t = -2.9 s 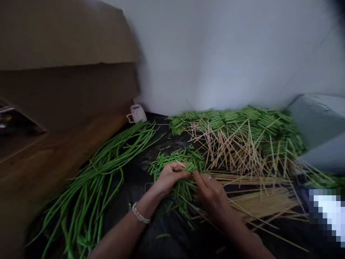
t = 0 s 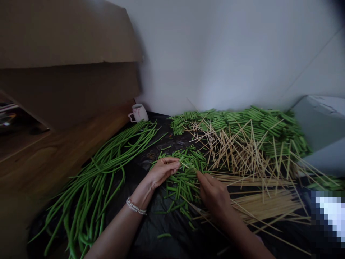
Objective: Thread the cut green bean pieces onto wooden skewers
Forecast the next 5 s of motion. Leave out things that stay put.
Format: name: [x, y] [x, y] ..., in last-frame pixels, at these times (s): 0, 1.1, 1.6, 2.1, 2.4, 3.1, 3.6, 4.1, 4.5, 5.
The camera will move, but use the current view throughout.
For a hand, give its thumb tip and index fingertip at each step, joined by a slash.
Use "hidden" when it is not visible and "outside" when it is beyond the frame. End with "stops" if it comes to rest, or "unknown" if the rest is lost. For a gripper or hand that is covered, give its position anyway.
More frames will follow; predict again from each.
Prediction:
cut green bean piece: [180, 164] [183, 167] [184, 169] [185, 169] [186, 169] hidden hidden hidden hidden hidden
cut green bean piece: hidden hidden hidden hidden hidden [178, 165] [180, 157] [178, 161] [181, 165] [183, 166]
left hand: [180, 164]/[179, 161] [184, 167]/[182, 165] [184, 168]/[183, 166] [186, 170]/[184, 168] [186, 170]/[184, 169] [181, 166]/[181, 165] [180, 161]/[181, 157] [180, 161]/[180, 158] [182, 164]/[181, 161] [183, 166]/[182, 164]
right hand: [203, 180]/[194, 173] [199, 178]/[193, 179] [201, 179]/[192, 175] [195, 178]/[190, 180] [195, 178]/[190, 181] [203, 172]/[198, 173] [199, 176]/[193, 174] [199, 177]/[193, 176] [197, 177]/[192, 180] [197, 177]/[192, 181]

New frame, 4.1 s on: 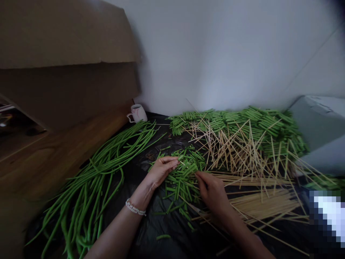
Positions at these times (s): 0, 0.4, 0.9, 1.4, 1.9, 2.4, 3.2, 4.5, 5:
cut green bean piece: [177, 162] [180, 166] [182, 166] [183, 167] hidden hidden hidden hidden hidden
cut green bean piece: hidden hidden hidden hidden [170, 175] [173, 156] [177, 163] [181, 165] [182, 165]
left hand: [179, 161]/[179, 159] [181, 164]/[180, 162] [182, 166]/[181, 164] [182, 166]/[182, 164] [171, 178]/[172, 175] [174, 159]/[174, 157] [178, 161]/[180, 161] [181, 163]/[182, 165] [182, 164]/[182, 166]

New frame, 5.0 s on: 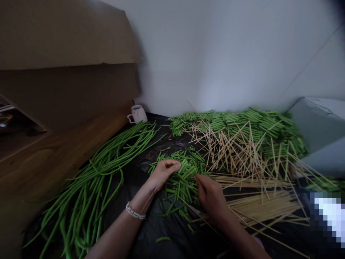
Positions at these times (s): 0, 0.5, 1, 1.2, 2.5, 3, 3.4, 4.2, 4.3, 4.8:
wooden skewer: [196, 176] [197, 175] [177, 164] [181, 154] [224, 117] stops
wooden skewer: hidden hidden hidden hidden hidden [221, 182] [206, 178] [208, 184] [210, 188] [205, 176]
cut green bean piece: [182, 166] [184, 166] [153, 142] [151, 131] hidden hidden hidden hidden hidden hidden
left hand: [182, 165]/[182, 167] [185, 167]/[185, 170] [150, 144]/[153, 145] [145, 144]/[156, 144] [162, 150]/[168, 150] [173, 155]/[175, 155] [177, 161]/[178, 161] [179, 161]/[178, 160] [178, 159]/[176, 159] [178, 161]/[177, 159]
right hand: [198, 180]/[192, 181] [197, 178]/[192, 179] [196, 182]/[194, 187] [203, 174]/[199, 177] [209, 171]/[206, 171] [226, 187]/[221, 192] [206, 179]/[201, 180] [209, 189]/[203, 179] [210, 197]/[205, 188] [207, 181]/[196, 168]

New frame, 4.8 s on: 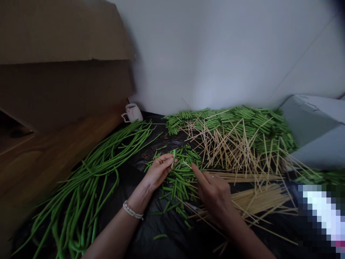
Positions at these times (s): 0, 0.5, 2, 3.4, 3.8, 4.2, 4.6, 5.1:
wooden skewer: [201, 173] [197, 176] [198, 181] [201, 171] [199, 171] [196, 173] stops
cut green bean piece: [174, 159] [179, 166] [185, 173] [194, 167] [192, 168] [190, 169] stops
cut green bean piece: hidden hidden hidden [180, 170] [175, 160] stops
left hand: [174, 160]/[173, 157] [179, 165]/[178, 162] [187, 173]/[185, 172] [182, 173]/[182, 174] [177, 160]/[178, 158] [176, 160]/[177, 157] [177, 162]/[177, 159] [178, 163]/[178, 160]
right hand: [203, 178]/[192, 165] [202, 182]/[190, 168] [197, 183]/[189, 177] [201, 174]/[196, 171] [201, 176]/[194, 171] [199, 178]/[192, 174] stops

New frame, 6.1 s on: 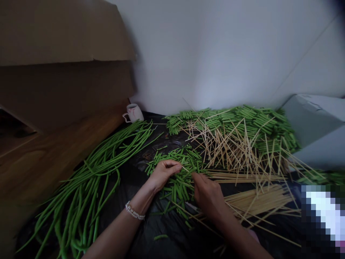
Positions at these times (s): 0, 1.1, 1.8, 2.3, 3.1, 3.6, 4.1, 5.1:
wooden skewer: [197, 178] [201, 170] [196, 173] [196, 173] [196, 175] [195, 176] [196, 179] [198, 173]
cut green bean piece: hidden [178, 175] [176, 161] [177, 162] [177, 163] [179, 166] [184, 171] hidden
left hand: [184, 168]/[182, 168] [180, 178]/[180, 175] [176, 162]/[178, 160] [177, 164]/[179, 160] [177, 162]/[179, 161] [179, 165]/[178, 163] [184, 169]/[184, 169] [175, 169]/[175, 168]
right hand: [198, 182]/[190, 178] [202, 173]/[196, 169] [198, 178]/[190, 175] [197, 179]/[190, 176] [197, 180]/[190, 177] [197, 182]/[189, 180] [195, 181]/[189, 186] [197, 177]/[192, 174]

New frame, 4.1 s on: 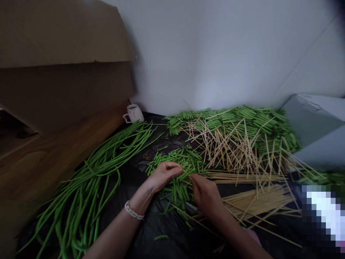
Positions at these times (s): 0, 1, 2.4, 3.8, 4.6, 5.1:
wooden skewer: [196, 179] [198, 173] [195, 176] [201, 168] [199, 170] [197, 173]
cut green bean piece: hidden hidden hidden [170, 157] [177, 160] [180, 161]
left hand: [184, 169]/[184, 169] [175, 170]/[175, 168] [179, 165]/[179, 164] [171, 159]/[170, 159] [179, 163]/[178, 161] [179, 164]/[181, 160]
right hand: [195, 181]/[190, 186] [198, 177]/[192, 174] [195, 180]/[189, 180] [202, 172]/[197, 169] [201, 174]/[194, 171] [197, 177]/[191, 176]

